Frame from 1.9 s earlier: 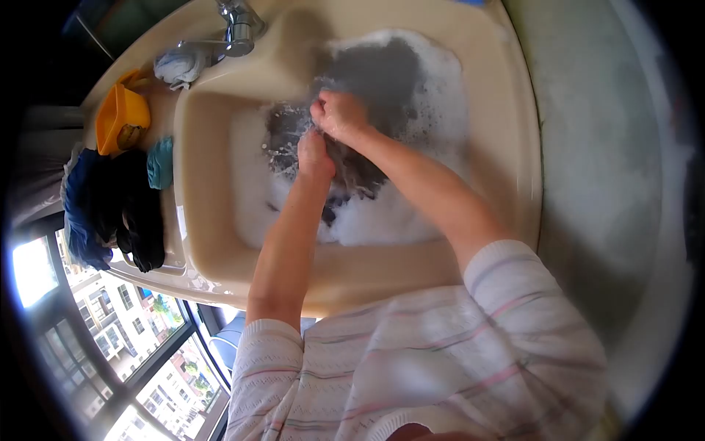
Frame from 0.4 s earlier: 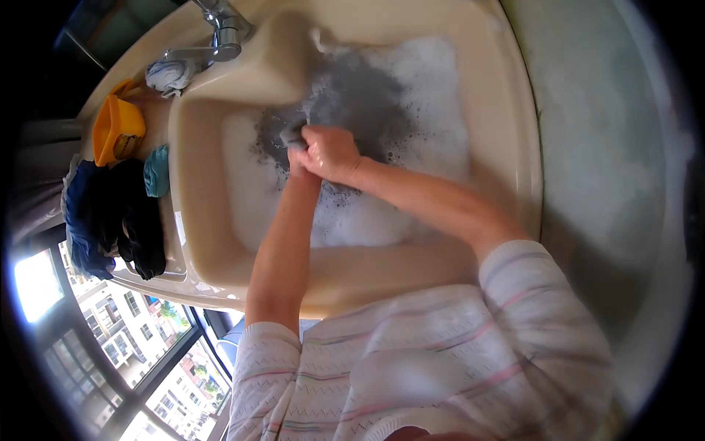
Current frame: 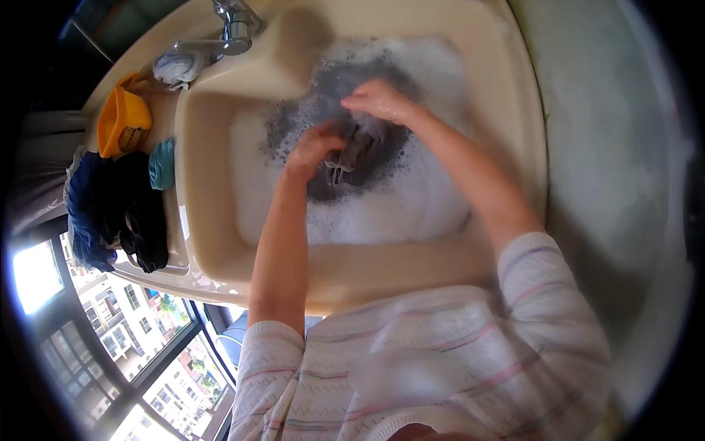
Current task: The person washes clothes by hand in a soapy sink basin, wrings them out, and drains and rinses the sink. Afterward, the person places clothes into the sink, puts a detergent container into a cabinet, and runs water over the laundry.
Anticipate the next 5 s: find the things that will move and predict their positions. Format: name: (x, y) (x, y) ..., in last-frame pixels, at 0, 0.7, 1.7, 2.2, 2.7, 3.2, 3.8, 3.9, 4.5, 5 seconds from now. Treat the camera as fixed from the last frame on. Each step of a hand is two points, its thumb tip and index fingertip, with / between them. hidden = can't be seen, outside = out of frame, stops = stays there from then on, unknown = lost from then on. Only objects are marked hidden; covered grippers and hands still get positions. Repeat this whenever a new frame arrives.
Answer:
gray garment: (356, 143) (346, 165) (367, 126) (349, 124) (314, 151) (359, 137) (348, 109) (350, 114) (335, 134) (349, 135)
left hand: (345, 143)/(348, 132) (315, 121)/(330, 114) (335, 110)/(333, 115) (304, 102)/(318, 100) (308, 119)/(326, 109) (342, 109)/(346, 112) (293, 101)/(305, 95) (302, 99)/(316, 96) (314, 117)/(333, 113) (323, 125)/(322, 121)
right hand: (343, 101)/(354, 108) (314, 122)/(325, 126) (367, 116)/(369, 117) (343, 103)/(335, 97) (296, 132)/(311, 136) (349, 85)/(359, 95) (371, 76)/(367, 80) (358, 74)/(352, 77) (317, 109)/(331, 118) (364, 113)/(369, 103)

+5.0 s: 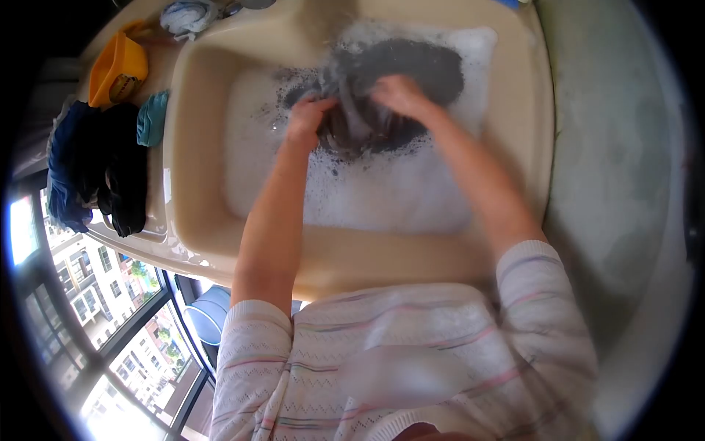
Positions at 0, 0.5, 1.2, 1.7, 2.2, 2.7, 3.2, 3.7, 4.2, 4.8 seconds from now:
gray garment: (355, 116) (346, 141) (361, 117) (383, 120) (444, 89) (348, 110) (360, 112) (352, 167) (346, 124) (364, 113)
left hand: (329, 101)/(328, 97) (317, 94)/(334, 92) (301, 91)/(299, 88) (377, 77)/(369, 64) unknown
right hand: (374, 95)/(380, 87) (317, 96)/(330, 97) (379, 68)/(384, 65) (365, 47)/(362, 44) (415, 124)/(353, 84) (404, 106)/(402, 106) (388, 104)/(387, 102) (348, 127)/(335, 138) (396, 71)/(389, 60) outside

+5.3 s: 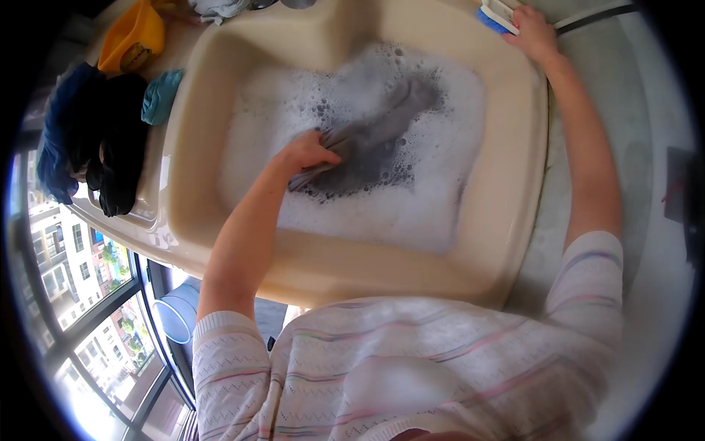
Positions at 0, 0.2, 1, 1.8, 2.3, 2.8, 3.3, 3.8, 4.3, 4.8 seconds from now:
gray garment: (372, 132) (375, 128) (363, 121) (362, 141) (366, 127) (345, 124) (355, 129) (355, 133) (358, 125) (358, 139)
white scrub brush with blue bristles: (501, 17) (501, 24) (419, 92) (386, 91) (439, 95) (404, 131) (482, 17) (529, 41) stops
left hand: (336, 161)/(331, 151) (339, 162)/(335, 153) (341, 144)/(346, 135) (348, 141)/(350, 139) (343, 153)/(338, 134) (331, 124)/(339, 112) (337, 136)/(344, 123) (348, 140)/(357, 128) (332, 123)/(329, 117) (343, 105)/(358, 107)
right hand: (512, 35)/(517, 18) (506, 37)/(512, 22) (405, 84)/(408, 72) (375, 87)/(379, 77) (427, 86)/(433, 79) (385, 120)/(392, 110) (481, 38)/(479, 4) (372, 159)/(355, 122) (393, 100)/(394, 93) (359, 87)/(362, 97)

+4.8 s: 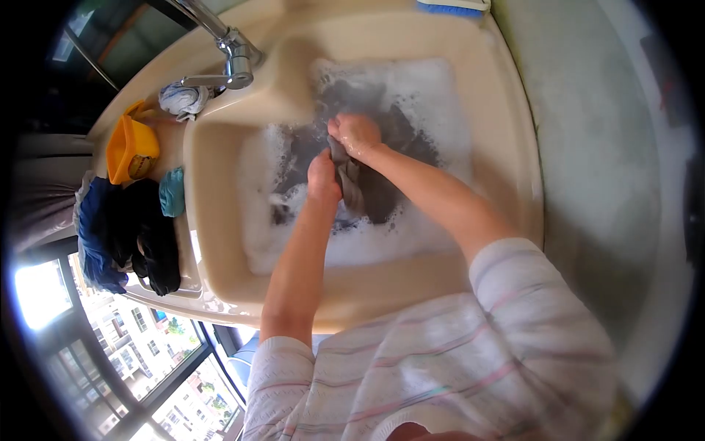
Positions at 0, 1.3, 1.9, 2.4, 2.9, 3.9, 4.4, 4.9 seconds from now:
gray garment: (348, 171) (344, 184) (347, 165) (345, 174) (355, 167) (349, 181) (327, 176) (361, 159)
left hand: (324, 147)/(338, 142) (318, 154)/(327, 148) (320, 153)/(314, 150) (317, 139)/(332, 138) (325, 146)/(335, 145) (320, 147)/(318, 148) (328, 154)/(342, 147) (325, 156)/(320, 152)
right hand: (329, 126)/(338, 133) (314, 145)/(319, 140) (381, 107)/(395, 95) (336, 156)/(337, 145) (364, 119)/(375, 118) (367, 167)/(335, 136) (328, 180)/(310, 170) (393, 129)/(387, 114)

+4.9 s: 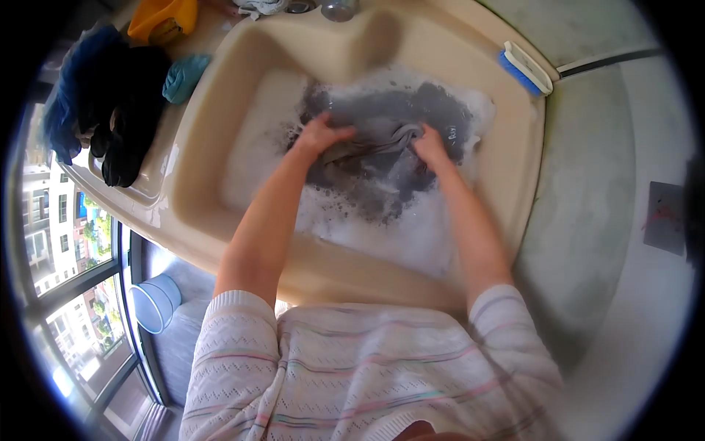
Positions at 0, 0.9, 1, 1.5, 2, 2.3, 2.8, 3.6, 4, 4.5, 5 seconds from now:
gray garment: (374, 149) (381, 146) (374, 137) (402, 128) (359, 169) (401, 119) (402, 113) (382, 120) (401, 124) (438, 138) (393, 127)
left hand: (351, 128)/(344, 121) (363, 106)/(363, 106) (326, 100)/(319, 98) (358, 121)/(346, 113) (348, 96)/(391, 115) (365, 104)/(385, 102) (380, 103)/(414, 88) (402, 146)/(372, 140) (393, 107)/(423, 112) (443, 140)/(453, 138) (415, 159)/(382, 135)
right hand: (414, 139)/(415, 123) (400, 124)/(397, 117) (413, 130)/(415, 121) (432, 111)/(419, 81) (367, 247)/(328, 253) (442, 92)/(420, 60) (451, 83)/(416, 62) (366, 99)/(374, 95) (446, 106)/(406, 78) (435, 84)/(445, 81) (375, 96)/(385, 95)

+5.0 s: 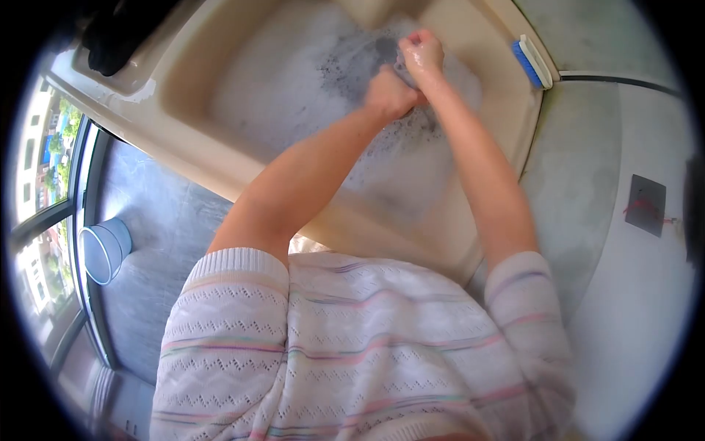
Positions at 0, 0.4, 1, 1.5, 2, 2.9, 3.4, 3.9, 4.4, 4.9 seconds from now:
gray garment: (405, 73) (419, 68) (452, 98) (458, 90) (424, 81) (432, 69) outside outside stops
white scrub brush with blue bristles: (532, 62) (532, 62) (532, 62) (532, 62) (532, 62) (532, 62) (532, 62) (528, 59) (518, 80) (477, 138)
left hand: (428, 101)/(395, 76) (445, 86)/(415, 79) (447, 43)/(482, 71) (485, 99)/(478, 102) (435, 110)/(419, 89) (433, 45)/(435, 61) unknown
right hand: (399, 39)/(407, 42) (438, 20)/(421, 31) (495, 81)/(477, 54) (455, 22)/(464, 44) (412, 35)/(419, 50) (485, 66)/(476, 54) (534, 63)/(540, 49) (531, 76)/(541, 64) (511, 92)/(518, 91) (472, 161)/(479, 161)

